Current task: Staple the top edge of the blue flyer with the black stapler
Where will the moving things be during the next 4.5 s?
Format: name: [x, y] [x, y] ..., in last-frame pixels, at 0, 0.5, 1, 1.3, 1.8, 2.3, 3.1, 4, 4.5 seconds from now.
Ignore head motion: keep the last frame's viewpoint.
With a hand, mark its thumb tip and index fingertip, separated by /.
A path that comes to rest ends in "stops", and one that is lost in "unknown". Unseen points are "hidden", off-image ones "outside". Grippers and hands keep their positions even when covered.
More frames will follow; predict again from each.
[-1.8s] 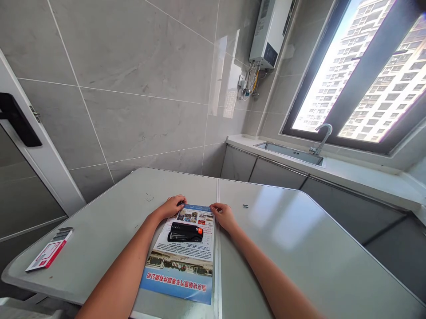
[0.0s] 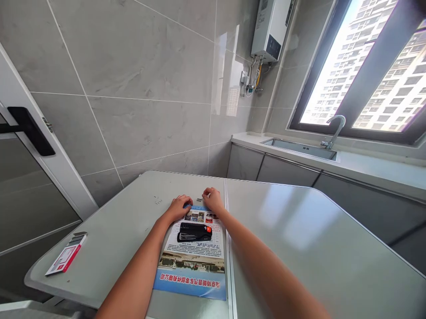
black stapler: [195, 232] [195, 232] [195, 232] [195, 232] [195, 232] [195, 232] [195, 232] [195, 232] [225, 237]
blue flyer: [194, 250] [194, 250] [194, 250] [194, 250] [194, 250] [194, 250] [194, 250] [202, 247] [224, 252]
left hand: [189, 207]/[192, 206] [189, 208]/[192, 206] [189, 206]/[192, 206] [189, 206]/[192, 206] [189, 206]/[192, 206] [189, 206]/[192, 206] [198, 205]/[200, 206] [197, 205]/[201, 206] [210, 218]/[214, 214]
right hand: [205, 196]/[204, 196] [259, 213]/[261, 219] [260, 215]/[261, 222] [260, 216]/[262, 222] [259, 216]/[262, 222] [260, 216]/[263, 222] [238, 223]/[237, 227] [227, 242]/[219, 242] [249, 245]/[242, 248]

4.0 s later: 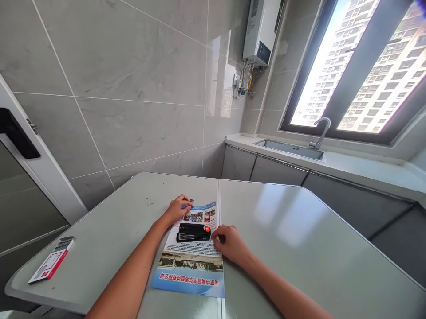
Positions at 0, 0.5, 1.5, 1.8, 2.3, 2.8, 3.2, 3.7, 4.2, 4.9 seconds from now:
black stapler: [194, 232] [214, 236] [223, 238] [226, 223] [227, 224] [228, 224] [228, 224] [227, 225] [227, 222] [223, 220]
blue flyer: [193, 248] [214, 251] [227, 251] stops
left hand: [190, 207]/[193, 208] [202, 219]/[206, 215] [208, 224]/[213, 216] stops
right hand: [218, 242]/[210, 242] [239, 244]/[232, 247] [224, 245]/[221, 231] [227, 229]/[226, 221] [232, 222]/[231, 217] [238, 218]/[243, 229] [240, 218]/[248, 228] [238, 218]/[248, 227] [229, 227]/[224, 216] [231, 225]/[218, 223]

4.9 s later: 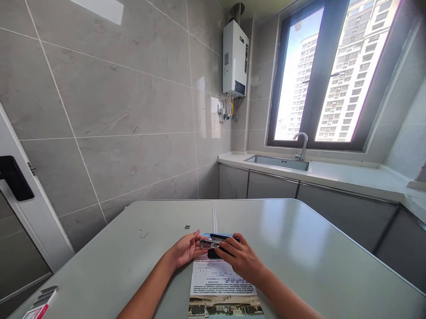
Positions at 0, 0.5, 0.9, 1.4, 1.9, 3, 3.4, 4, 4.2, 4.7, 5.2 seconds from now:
black stapler: [218, 245] [223, 247] [222, 255] [216, 256] [218, 256] [225, 256] stops
left hand: [200, 229]/[207, 238] [194, 234]/[196, 227] [200, 226]/[203, 224] [209, 241]/[218, 240] [209, 239]/[216, 239] [197, 229]/[199, 231] [206, 242]/[208, 239] [209, 259]/[210, 253] stops
right hand: [227, 250]/[214, 250] [225, 253]/[223, 241] [221, 260]/[219, 246] [218, 264]/[208, 247] [223, 255]/[212, 241] [251, 232]/[244, 227] [234, 236]/[230, 233] [221, 262]/[217, 250] [221, 262]/[218, 251] stops

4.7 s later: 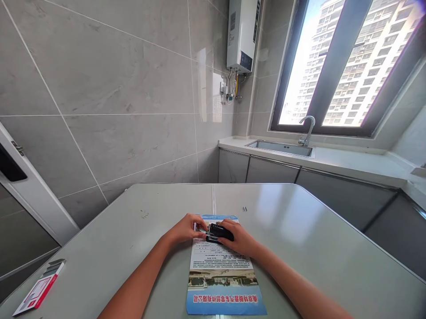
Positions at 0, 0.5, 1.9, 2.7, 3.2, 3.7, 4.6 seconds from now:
black stapler: [221, 234] [220, 234] [220, 229] [250, 220] [247, 217] stops
left hand: [207, 238]/[208, 233] [206, 238]/[207, 233] [207, 227]/[206, 224] [205, 228]/[208, 220] [209, 234]/[211, 226] stops
right hand: [219, 240]/[218, 233] [219, 240]/[218, 232] [218, 232]/[221, 229] [250, 223]/[252, 224] [246, 221]/[236, 211] [243, 221]/[235, 213] [242, 221]/[235, 213]

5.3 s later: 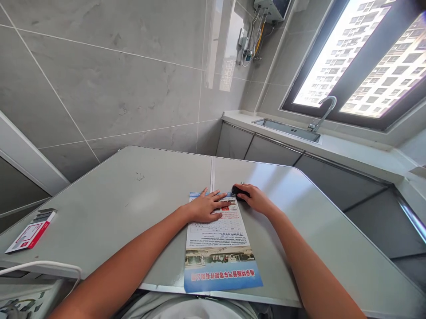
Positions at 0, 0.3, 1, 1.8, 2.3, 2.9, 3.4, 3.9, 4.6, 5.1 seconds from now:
black stapler: [240, 192] [240, 192] [239, 194] [238, 195] [237, 195] [238, 194] [236, 195] [235, 196] [235, 196] [229, 196]
blue flyer: [218, 237] [214, 236] [209, 238] [205, 241] stops
right hand: [238, 194]/[232, 186] [239, 195]/[231, 188] [236, 195]/[229, 189] [236, 197]/[231, 192] [235, 196]/[230, 192] [235, 196]/[230, 193] [234, 197]/[229, 194] [234, 198]/[228, 194] [234, 198]/[228, 193] [235, 200]/[229, 200]

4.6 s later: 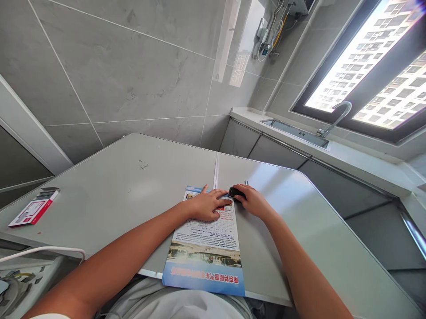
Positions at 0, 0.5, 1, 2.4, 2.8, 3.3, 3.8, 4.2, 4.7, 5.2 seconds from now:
black stapler: [238, 193] [231, 193] [242, 193] [241, 211] stops
blue flyer: [207, 237] [207, 237] [207, 237] [243, 227] [244, 228] [244, 228] [244, 228] [244, 228] [244, 228] [243, 232]
left hand: [218, 214]/[233, 205] [216, 214]/[233, 203] [212, 210]/[231, 200] [189, 165]/[189, 174] stops
right hand: [237, 196]/[231, 190] [238, 198]/[232, 197] [251, 199]/[249, 195] [250, 221]/[241, 209] [261, 202]/[258, 199] [270, 189]/[272, 196] [267, 188]/[270, 196] [266, 188]/[270, 196] [262, 222]/[245, 206] [255, 224]/[240, 212]

